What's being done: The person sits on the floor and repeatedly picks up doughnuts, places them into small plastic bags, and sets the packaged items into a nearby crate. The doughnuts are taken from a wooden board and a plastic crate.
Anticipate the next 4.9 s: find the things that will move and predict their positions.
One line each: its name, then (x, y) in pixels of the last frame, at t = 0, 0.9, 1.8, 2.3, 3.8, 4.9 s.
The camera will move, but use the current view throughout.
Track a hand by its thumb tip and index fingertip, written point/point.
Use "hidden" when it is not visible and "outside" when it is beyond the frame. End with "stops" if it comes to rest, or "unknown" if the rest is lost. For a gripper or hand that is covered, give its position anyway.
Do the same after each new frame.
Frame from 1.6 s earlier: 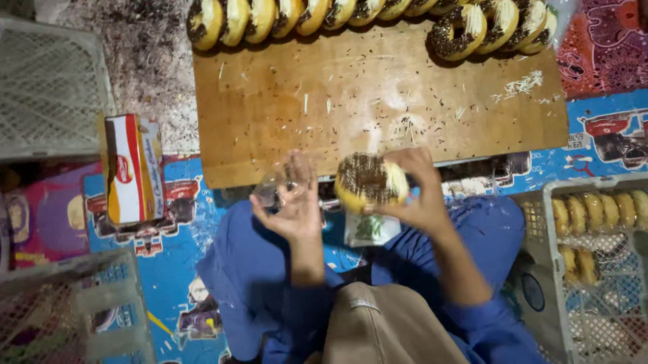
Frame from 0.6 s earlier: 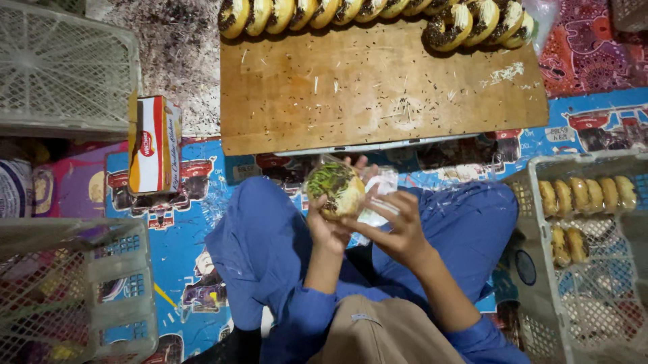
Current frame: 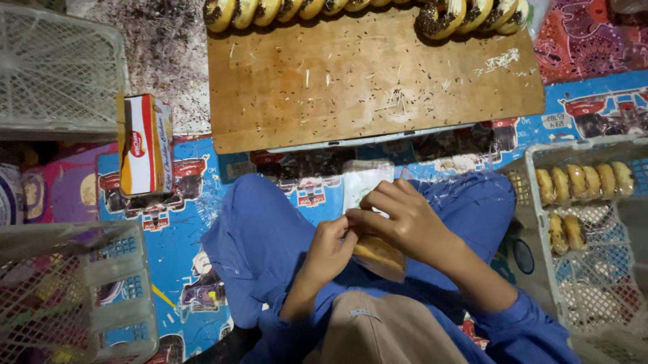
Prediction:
chocolate and cheese doughnut: (377, 251) (329, 194) (280, 210) (290, 238) (324, 175) (321, 177)
clear plastic bag with green logo: (378, 253) (326, 196) (282, 213) (290, 237) (323, 178) (321, 179)
clear plastic bag with green logo: (367, 187) (367, 187) (367, 187) (367, 187) (369, 195) (271, 158)
left hand: (356, 229)/(351, 231) (299, 244)/(287, 201) (258, 221)/(259, 222) (251, 229)/(251, 228) (308, 181)/(297, 169) (251, 150)/(266, 142)
right hand: (365, 230)/(351, 212) (325, 210)/(332, 182) (306, 207)/(304, 205) (310, 206)/(311, 208) (373, 181)/(373, 177) (415, 56)/outside

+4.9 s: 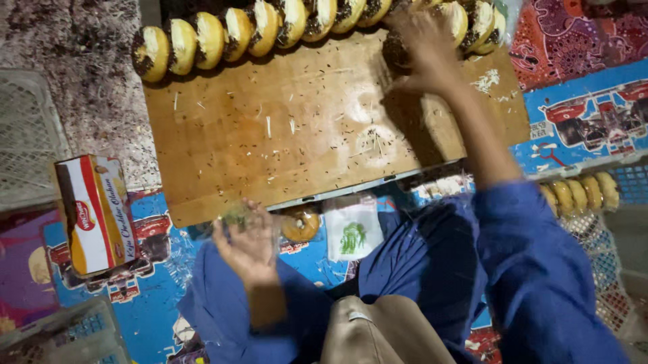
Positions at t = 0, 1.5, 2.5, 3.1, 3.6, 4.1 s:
chocolate and cheese doughnut: (410, 45) (306, 307) (333, 338) (302, 329) (278, 316) (260, 278)
clear plastic bag with green logo: (241, 222) (303, 274) (337, 320) (299, 318) (280, 312) (262, 281)
left hand: (215, 224)/(232, 210) (299, 281)/(321, 231) (318, 304)/(326, 285) (268, 307)/(254, 275) (246, 279)/(251, 279) (240, 284)/(241, 294)
right hand: (388, 98)/(392, 19) (349, 312)/(343, 317) (387, 238)/(383, 231) (307, 307)/(310, 272) (303, 246)/(301, 251) (322, 244)/(323, 245)

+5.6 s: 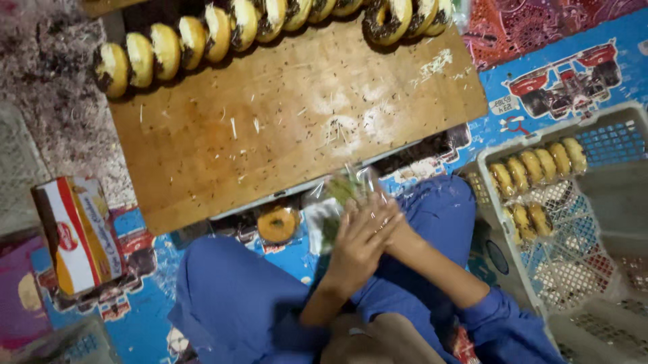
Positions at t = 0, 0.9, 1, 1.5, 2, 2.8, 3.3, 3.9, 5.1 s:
chocolate and cheese doughnut: (388, 18) (356, 63) (335, 143) (284, 262) (269, 279) (339, 327) (338, 316) (325, 323) (289, 290)
clear plastic bag with green logo: (344, 192) (231, 209) (233, 209) (250, 251) (256, 279) (337, 331) (339, 320) (324, 327) (288, 295)
left hand: (393, 238)/(397, 210) (201, 218)/(206, 193) (201, 217)/(210, 192) (223, 261)/(218, 222) (259, 288)/(251, 222) (320, 286)/(327, 278) (319, 295)/(320, 286) (308, 296)/(309, 291) (250, 282)/(259, 267)
right hand: (352, 213)/(337, 199) (357, 89)/(369, 39) (337, 160)/(348, 101) (281, 286)/(300, 246) (263, 303)/(288, 261) (311, 305)/(301, 287) (329, 305)/(314, 294) (313, 329)/(293, 308) (289, 288)/(289, 270)

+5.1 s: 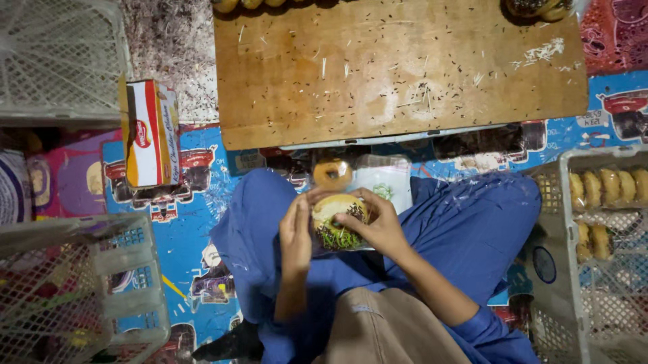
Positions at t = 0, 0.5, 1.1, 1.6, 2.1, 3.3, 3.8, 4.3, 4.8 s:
chocolate and cheese doughnut: (339, 220) (319, 232) (291, 208) (333, 169) stops
clear plastic bag with green logo: (338, 224) (319, 232) (293, 212) (332, 172) stops
clear plastic bag with green logo: (384, 183) (384, 183) (384, 183) (384, 183) (384, 183) (384, 183) (387, 192) (412, 187) (443, 174)
left hand: (308, 201)/(317, 191) (284, 197)/(288, 203) (270, 215)/(270, 223) (318, 171)/(306, 169) (329, 177)/(322, 171) (356, 199)/(345, 175) (359, 195)/(352, 178) (410, 178)/(411, 184) (428, 182)/(436, 168)
right hand: (340, 218)/(342, 204) (341, 190)/(336, 195) (325, 213)/(329, 220) (385, 184)/(387, 168) (382, 181)/(384, 173) (384, 175)/(384, 169) (391, 183)/(389, 174) (418, 210)/(413, 198) (424, 206)/(421, 187)

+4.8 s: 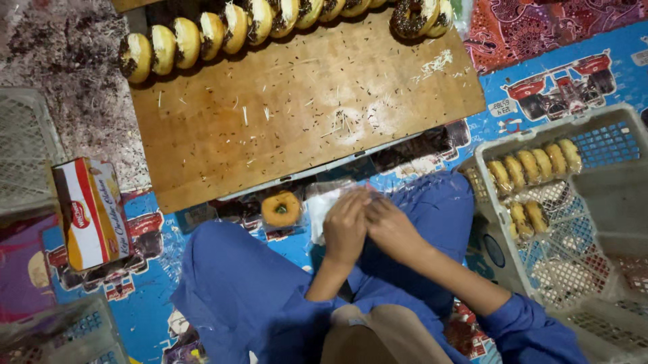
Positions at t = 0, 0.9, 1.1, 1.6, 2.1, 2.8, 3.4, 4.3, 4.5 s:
chocolate and cheese doughnut: (415, 16) (415, 16) (415, 16) (383, 50) (307, 223) (295, 224) (343, 289) (282, 240) (286, 267)
clear plastic bag with green logo: (354, 205) (333, 179) (275, 182) (249, 203) (283, 216) (282, 228) (336, 303) (274, 249) (279, 276)
left hand: (362, 205)/(366, 190) (302, 182)/(326, 157) (251, 175)/(258, 170) (219, 205)/(235, 194) (248, 218)/(261, 190) (283, 225)/(300, 197) (326, 261)/(325, 262) (272, 286)/(234, 262) (244, 248)/(256, 237)
right hand: (370, 225)/(362, 209) (320, 236)/(315, 194) (360, 184)/(339, 170) (390, 74)/(402, 21) (301, 244)/(317, 206) (319, 272)/(308, 273) (329, 276)/(305, 264) (285, 255)/(287, 227) (288, 253)/(292, 246)

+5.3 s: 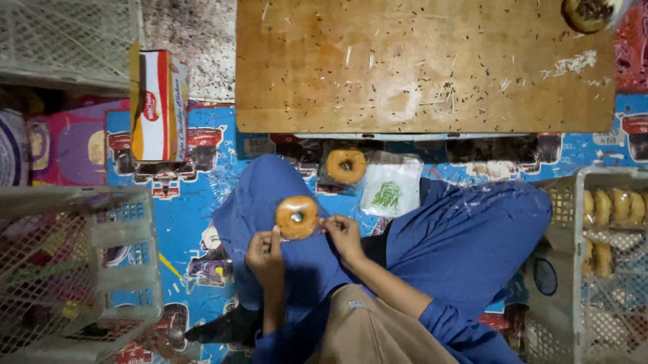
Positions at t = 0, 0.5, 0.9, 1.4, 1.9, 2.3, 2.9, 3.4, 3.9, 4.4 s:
chocolate and cheese doughnut: hidden hidden hidden (265, 228) (389, 211) outside outside outside stops
chocolate and cheese doughnut: hidden hidden hidden (280, 244) (374, 227) outside outside outside stops
chocolate and cheese doughnut: (345, 166) (327, 195) (309, 223) (283, 264) (380, 249) outside outside outside stops
chocolate and cheese doughnut: (297, 216) (352, 165) (348, 170) (292, 281) (375, 270) outside outside outside stops
clear plastic bag with green logo: hidden hidden hidden (266, 230) (388, 213) outside outside outside stops
clear plastic bag with green logo: hidden hidden hidden (280, 246) (373, 229) outside outside outside stops
clear plastic bag with green logo: (344, 169) (326, 198) (309, 225) (284, 266) (378, 251) outside outside outside stops
clear plastic bag with green logo: (298, 220) (352, 169) (346, 174) (293, 283) (374, 272) outside outside outside stops
clear plastic bag with green logo: (390, 189) (390, 189) (390, 189) (390, 189) (390, 189) (390, 189) (390, 189) (390, 189) (398, 190) (472, 189)
left hand: (275, 226)/(275, 233) (337, 171)/(321, 173) (342, 165)/(336, 162) (264, 263)/(250, 216) (363, 295)/(354, 215) (447, 286)/(445, 221) (403, 241)/(405, 214) (394, 220)/(381, 191) (388, 195)/(365, 177) (456, 230)/(451, 184)
right hand: (323, 217)/(322, 224) (362, 166)/(378, 161) (352, 172)/(350, 166) (301, 294)/(279, 215) (386, 285)/(382, 229) outside (638, 241)/outside (425, 204)/(421, 192) (402, 195)/(402, 191) (451, 209)/(468, 172)

